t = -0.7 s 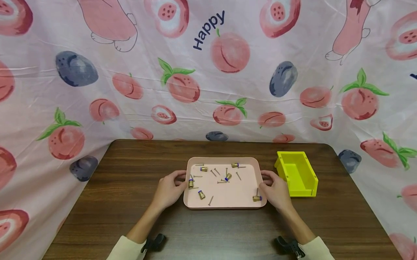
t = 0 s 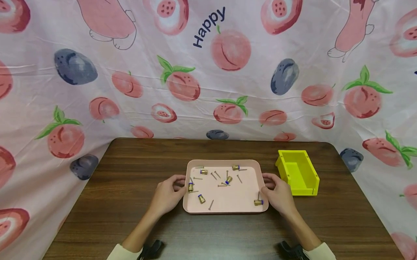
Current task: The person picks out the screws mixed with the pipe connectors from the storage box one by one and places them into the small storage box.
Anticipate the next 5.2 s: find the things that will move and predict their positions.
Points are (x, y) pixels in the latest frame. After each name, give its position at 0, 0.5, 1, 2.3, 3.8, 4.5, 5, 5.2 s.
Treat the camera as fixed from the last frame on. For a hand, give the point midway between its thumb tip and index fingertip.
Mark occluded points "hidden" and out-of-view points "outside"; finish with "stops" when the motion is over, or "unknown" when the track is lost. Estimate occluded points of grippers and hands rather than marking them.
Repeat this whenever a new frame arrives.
left hand: (180, 182) (179, 186) (179, 186) (181, 170) stops
right hand: (254, 181) (255, 184) (254, 185) (252, 170) (246, 163) (238, 171) (234, 178) (234, 179)

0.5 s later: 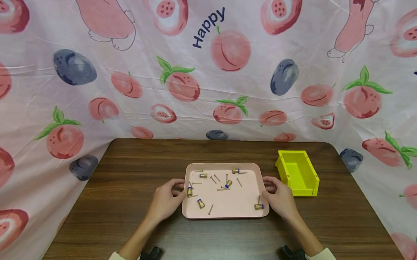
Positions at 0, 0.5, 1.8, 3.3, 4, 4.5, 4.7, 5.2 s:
left hand: (178, 186) (179, 186) (180, 171) stops
right hand: (254, 185) (254, 185) (252, 170) (246, 164) (237, 171) (234, 178) stops

